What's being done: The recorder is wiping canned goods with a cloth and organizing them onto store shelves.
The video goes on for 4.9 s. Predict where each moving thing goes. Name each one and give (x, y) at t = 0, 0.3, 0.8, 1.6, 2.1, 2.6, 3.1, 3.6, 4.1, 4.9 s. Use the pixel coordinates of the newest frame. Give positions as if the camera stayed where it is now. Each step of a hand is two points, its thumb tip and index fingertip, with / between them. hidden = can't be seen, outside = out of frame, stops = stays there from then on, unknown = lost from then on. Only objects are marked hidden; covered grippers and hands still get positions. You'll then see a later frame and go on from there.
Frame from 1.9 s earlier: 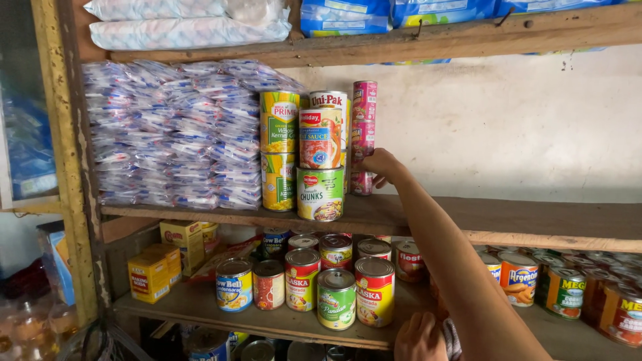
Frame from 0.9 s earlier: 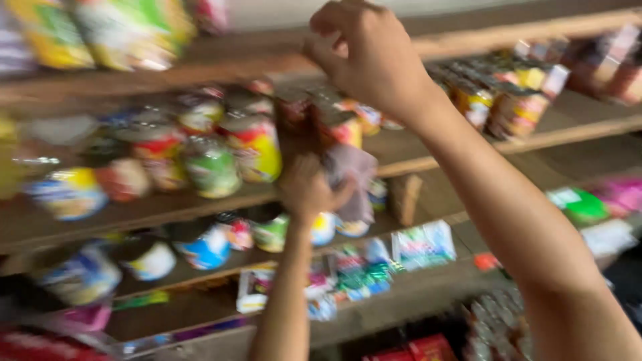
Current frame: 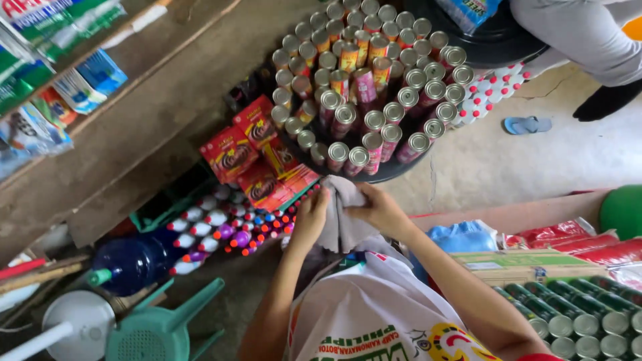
gray cloth: (342, 213) (351, 209) (311, 214) (349, 186) (381, 140) (308, 135) (268, 145) (292, 148) (345, 113) (342, 141)
pink-labeled can: (337, 156) (337, 156) (337, 156) (337, 156) (322, 166) (291, 145) (264, 171) (284, 153) (329, 132) (336, 110)
left hand: (326, 193)/(328, 199) (334, 214)/(320, 205) (302, 207)/(299, 196) (328, 187)/(332, 187) (330, 177)/(314, 158) (305, 153)/(280, 138) (240, 167)/(258, 146) (268, 142)/(284, 125) (311, 122)/(326, 111) (321, 120)/(338, 113)
right hand: (347, 214)/(349, 187) (379, 206)/(375, 196) (313, 248)/(315, 206) (359, 203)/(350, 172) (396, 136)/(387, 130) (306, 160)/(304, 129) (271, 169)/(256, 128) (301, 181)/(281, 128) (342, 135)/(338, 94) (353, 156)/(341, 121)

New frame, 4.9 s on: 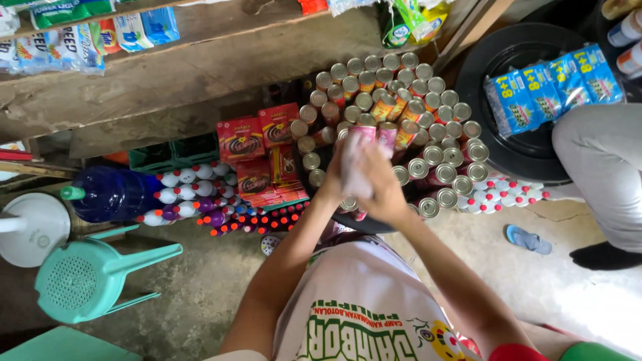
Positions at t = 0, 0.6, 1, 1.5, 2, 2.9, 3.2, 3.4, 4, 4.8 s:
gray cloth: (354, 168) (405, 142) (386, 159) (372, 154) (391, 145) (376, 159) (379, 162) (386, 167) (392, 145) (387, 161)
pink-labeled can: (362, 138) (376, 162) (369, 160) (366, 155) (363, 149) (341, 144) (346, 145) (352, 145) (351, 141) (316, 154)
left hand: (345, 141)/(363, 142) (376, 152)/(390, 151) (372, 155)/(383, 146) (372, 180)/(361, 144) (363, 169)/(359, 138) (336, 145)/(355, 140) (339, 145)/(361, 141) (339, 142)/(361, 137) (345, 144)/(360, 138) (312, 163)/(297, 145)
right hand: (358, 186)/(361, 151) (389, 165)/(402, 133) (379, 181)/(394, 145) (367, 182)/(370, 148) (392, 176)/(382, 149) (375, 183)/(379, 149) (378, 186)/(381, 153) (386, 189)/(386, 156) (385, 166)/(392, 134) (323, 160)/(316, 142)

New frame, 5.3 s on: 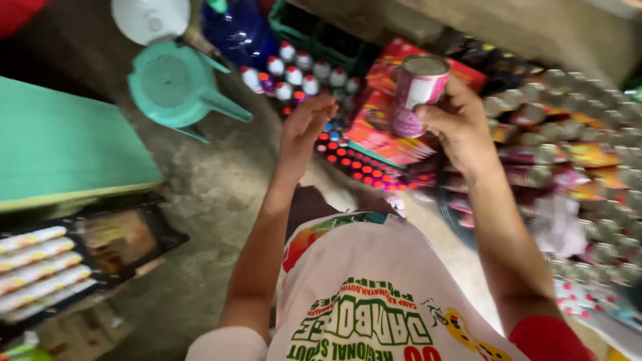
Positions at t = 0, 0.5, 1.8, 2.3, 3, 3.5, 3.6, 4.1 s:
pink-labeled can: (418, 95) (310, 49) hidden hidden hidden hidden hidden hidden
left hand: (327, 121)/(332, 108) (254, 96)/(262, 90) outside outside outside outside outside outside
right hand: (418, 114)/(420, 81) (310, 66)/(315, 23) unknown

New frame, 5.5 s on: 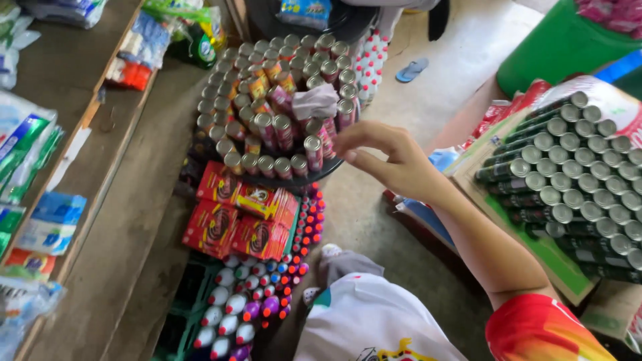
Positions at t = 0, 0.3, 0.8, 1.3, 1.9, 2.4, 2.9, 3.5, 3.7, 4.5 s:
gray cloth: (315, 101) (315, 101) (299, 52) (291, 65) (263, 79) (221, 129) (228, 156) (254, 164) (254, 165) (262, 163)
pink-labeled can: (299, 165) (299, 165) (299, 165) (283, 57) (233, 23) (202, 135) (195, 186) (198, 159) (200, 156) (207, 143)
left hand: (64, 280)/(39, 280) (231, 243)/(219, 242) (281, 133)/(273, 130) (286, 105)/(265, 112) (264, 118)/(255, 110) (223, 175)/(225, 153) (220, 189)/(229, 167) (230, 183)/(246, 154) (245, 166)/(250, 148) (243, 170)/(250, 151)
right hand: (346, 158)/(335, 147) (353, 124)/(346, 119) (311, 84)/(305, 76) (309, 87)/(293, 73) (270, 115)/(253, 79) (245, 158)/(210, 133) (256, 182)/(227, 154) (277, 183)/(245, 161) (281, 182)/(246, 175) (289, 178)/(252, 165)

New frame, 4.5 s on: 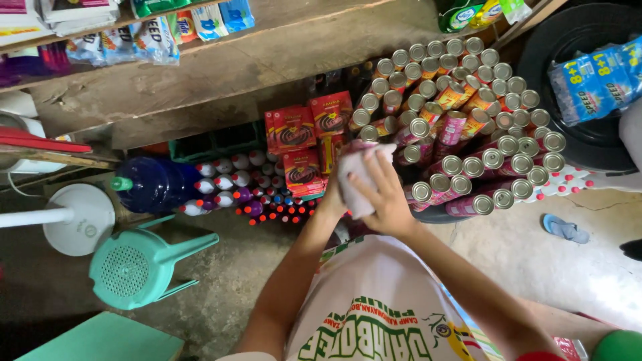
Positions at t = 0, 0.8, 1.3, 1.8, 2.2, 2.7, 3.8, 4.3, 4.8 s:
gray cloth: (361, 180) (368, 154) (370, 153) (379, 158) (376, 158) (388, 140) (406, 164) (402, 170) (413, 172)
pink-labeled can: (352, 152) (351, 163) (351, 161) (359, 163) (358, 156) (377, 165) (384, 140) (397, 144) (402, 152)
left hand: (348, 154)/(368, 150) (337, 149)/(364, 147) (338, 145)/(365, 143) (375, 180)/(367, 144) (362, 175)/(354, 137) (383, 184)/(379, 147) (361, 137)/(391, 130) (397, 153)/(402, 143) (406, 160)/(402, 141)
right hand: (360, 202)/(356, 166) (362, 183)/(370, 147) (365, 184)/(372, 147) (379, 181)/(381, 143) (384, 187)/(372, 154) (389, 148)/(386, 130) (418, 180)/(414, 144) (416, 182)/(421, 143) (429, 176)/(435, 142)

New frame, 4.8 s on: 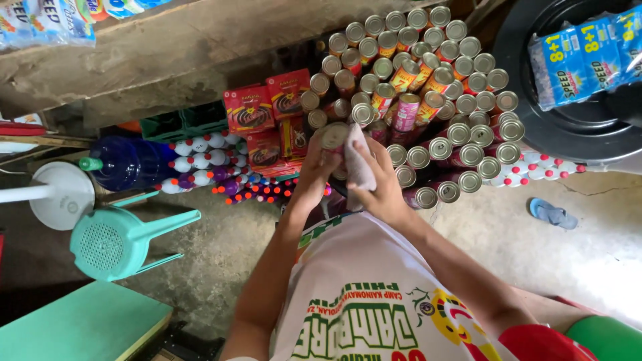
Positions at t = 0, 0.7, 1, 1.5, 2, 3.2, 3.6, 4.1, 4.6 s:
gray cloth: (358, 163) (395, 168) (418, 142) (427, 149) (427, 149) (427, 149) hidden hidden hidden
pink-labeled can: (335, 146) (381, 160) (360, 150) (337, 161) (257, 172) (97, 134) outside hidden hidden
left hand: (337, 156)/(335, 134) (382, 172)/(374, 136) (367, 163)/(357, 133) (326, 160)/(329, 137) (243, 175)/(247, 157) (95, 167)/(91, 140) outside outside outside
right hand: (349, 178)/(359, 140) (399, 142)/(381, 141) (404, 161)/(422, 130) (368, 175)/(365, 147) (261, 197)/(257, 177) (100, 169)/(98, 143) outside unknown

